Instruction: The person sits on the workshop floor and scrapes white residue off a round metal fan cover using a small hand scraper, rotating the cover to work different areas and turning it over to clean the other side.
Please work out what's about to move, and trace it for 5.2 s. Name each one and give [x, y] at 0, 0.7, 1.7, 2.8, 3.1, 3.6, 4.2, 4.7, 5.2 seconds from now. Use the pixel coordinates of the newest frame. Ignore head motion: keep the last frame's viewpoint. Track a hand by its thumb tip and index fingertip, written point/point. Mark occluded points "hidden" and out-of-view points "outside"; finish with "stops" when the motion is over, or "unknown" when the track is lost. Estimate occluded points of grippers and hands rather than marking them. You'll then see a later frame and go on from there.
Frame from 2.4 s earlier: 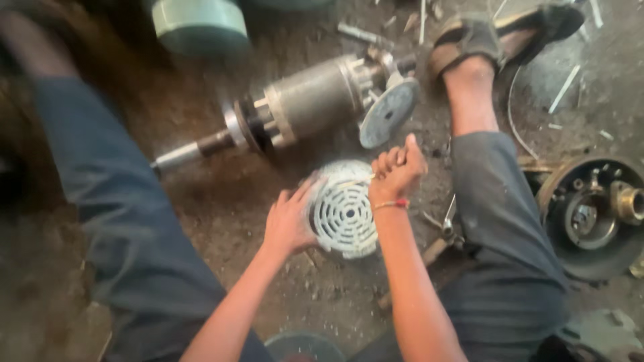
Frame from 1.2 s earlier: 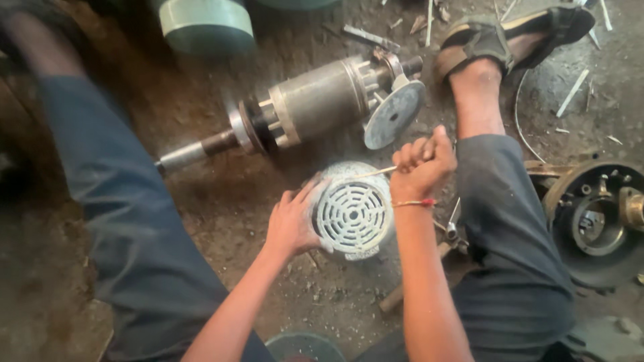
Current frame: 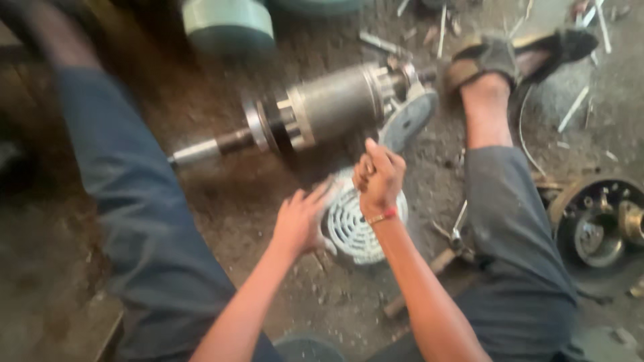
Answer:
round white slotted metal fan cover: [364, 216] [355, 214] [357, 210] [355, 209] [356, 210] [355, 210] [353, 208] [348, 203] [346, 200]
green-handled screwdriver scraper: hidden hidden hidden [367, 176] [368, 178] hidden hidden hidden [310, 178]
left hand: [326, 244]/[338, 182] [324, 246]/[335, 178] [327, 245]/[337, 174] [330, 246]/[337, 176] [329, 242]/[338, 178] [324, 244]/[334, 176] [318, 230]/[329, 169] [316, 238]/[323, 173] [312, 227]/[315, 174]
right hand: [385, 137]/[387, 165] [380, 134]/[384, 164] [387, 136]/[390, 163] [383, 132]/[386, 161] [384, 132]/[388, 160] [359, 124]/[368, 154] [343, 125]/[349, 147] [334, 121]/[345, 153] [296, 129]/[312, 157]

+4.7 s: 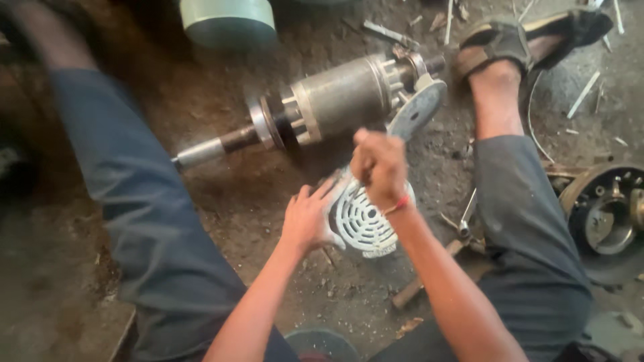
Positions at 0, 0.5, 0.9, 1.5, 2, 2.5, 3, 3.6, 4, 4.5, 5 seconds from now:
round white slotted metal fan cover: [368, 211] [368, 209] [367, 209] [364, 215] [364, 219] [363, 219] [365, 218] [363, 219] [361, 224] [365, 234] [367, 231]
green-handled screwdriver scraper: hidden [338, 194] [332, 190] [326, 205] [331, 196] [327, 206] hidden hidden hidden hidden hidden
left hand: [338, 245]/[344, 183] [335, 235]/[338, 186] [327, 232]/[335, 187] [328, 244]/[328, 200] [326, 255]/[327, 196] [324, 248]/[329, 195] [327, 251]/[323, 208] [329, 248]/[327, 204] [328, 259]/[332, 190] [312, 224]/[297, 197] [366, 234]/[325, 179]
right hand: [360, 139]/[371, 170] [324, 147]/[340, 175] [319, 145]/[335, 175] [308, 163]/[324, 193] [324, 153]/[339, 187] [311, 160]/[329, 191] [311, 169]/[327, 200] [306, 172]/[327, 202] [344, 166]/[359, 197] [418, 217]/[424, 212] [388, 193]/[414, 182]

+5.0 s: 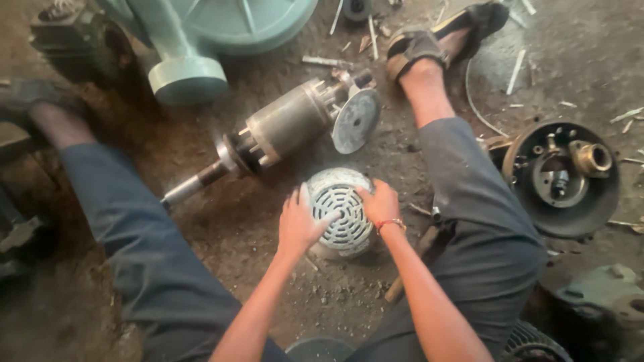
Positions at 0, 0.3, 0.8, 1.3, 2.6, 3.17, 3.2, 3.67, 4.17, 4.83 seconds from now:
round white slotted metal fan cover: [340, 211] [335, 211] [281, 235] [279, 242] [307, 234] [287, 216] [288, 215] [278, 208] [281, 201] [328, 206]
green-handled screwdriver scraper: hidden hidden [345, 202] [325, 230] [400, 196] [394, 203] [393, 202] [401, 199] hidden hidden
left hand: [342, 215]/[301, 178] [329, 200]/[296, 179] [270, 202]/[245, 191] [253, 192]/[243, 215] [309, 248]/[292, 246] [272, 195]/[264, 213] [273, 194]/[267, 213] [246, 172]/[249, 193] [271, 171]/[260, 178] [304, 197]/[294, 198]
right hand: [347, 176]/[369, 165] [350, 176]/[367, 171] [335, 202]/[341, 199] [300, 202]/[304, 200] [394, 154]/[392, 163] [389, 161]/[385, 170] [389, 161]/[386, 171] [395, 159]/[390, 166] [394, 153]/[384, 146] [392, 113]/[388, 111]

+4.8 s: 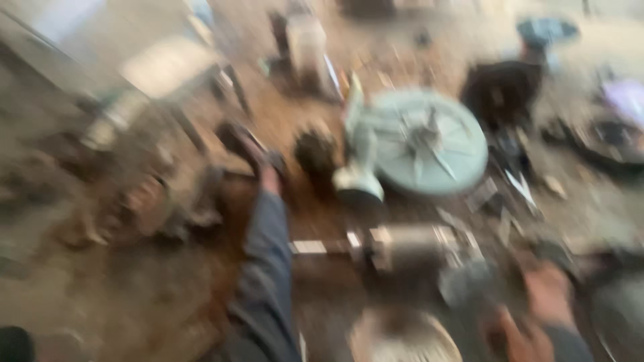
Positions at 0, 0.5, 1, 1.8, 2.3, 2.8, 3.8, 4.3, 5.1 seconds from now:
round white slotted metal fan cover: [402, 339] outside outside outside outside [413, 333] [365, 327] [347, 288] [338, 330]
green-handled screwdriver scraper: hidden [495, 358] [479, 360] [400, 344] [447, 341] [497, 328] hidden hidden hidden
left hand: [384, 316]/[374, 311] outside outside outside outside [420, 325]/[404, 334] [360, 293]/[352, 297] [357, 283]/[338, 281] [328, 300]/[307, 295]
right hand: [503, 292]/[499, 289] [505, 306]/[496, 314] [495, 309]/[480, 315] [390, 329]/[392, 333] [449, 314]/[444, 309] [513, 312]/[509, 312] [425, 304]/[425, 302] unknown

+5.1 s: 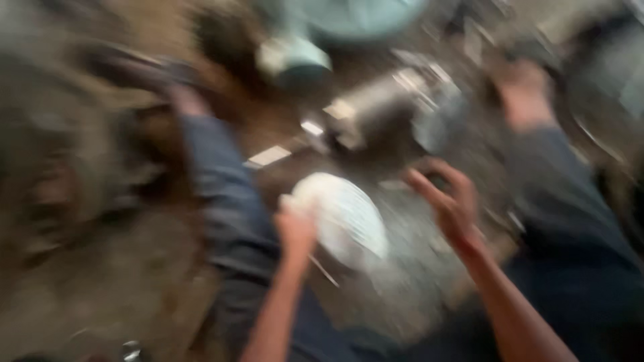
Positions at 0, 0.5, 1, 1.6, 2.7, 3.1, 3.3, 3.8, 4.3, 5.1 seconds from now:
round white slotted metal fan cover: [340, 221] [343, 231] [344, 232] [347, 234] [352, 235] [357, 236] stops
green-handled screwdriver scraper: hidden hidden hidden hidden [394, 199] [399, 196] [400, 198] [394, 210] [394, 216] hidden
left hand: [318, 199]/[295, 203] [324, 201]/[304, 209] [325, 204]/[308, 212] [327, 206]/[308, 213] [334, 210]/[312, 213] [342, 212]/[320, 215] [343, 214]/[321, 217] [341, 215]/[318, 217] [344, 215]/[321, 217] [351, 214]/[329, 218]
right hand: [416, 180]/[412, 181] [421, 167]/[407, 199] [363, 171]/[368, 196] [376, 161]/[368, 178] [409, 146]/[404, 175] [412, 145]/[403, 176] [410, 144]/[401, 176] [401, 146]/[396, 177] [399, 148]/[394, 179] [391, 172]/[385, 194]

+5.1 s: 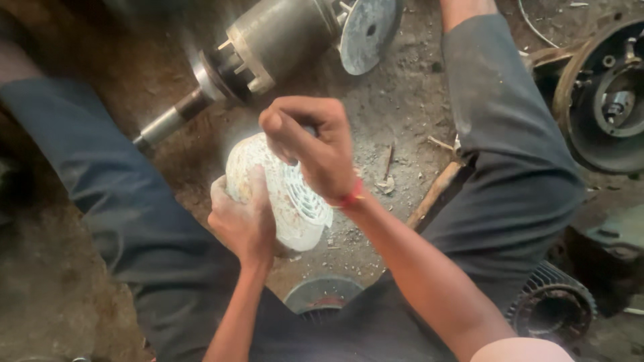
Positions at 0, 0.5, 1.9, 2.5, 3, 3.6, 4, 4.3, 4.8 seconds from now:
left hand: [257, 168]/[235, 176] [254, 168]/[231, 175] [246, 156]/[226, 168] [248, 158]/[224, 168] [248, 159]/[225, 170] [245, 161]/[225, 171] [242, 165]/[222, 175] [248, 164]/[225, 173] [252, 162]/[229, 170]
right hand: [271, 113]/[276, 143] [286, 109]/[289, 150] [297, 125]/[303, 159] [303, 124]/[310, 158] [304, 133]/[306, 159] [298, 136]/[310, 164] [297, 123]/[311, 153] [289, 115]/[295, 140] [295, 107]/[298, 137]

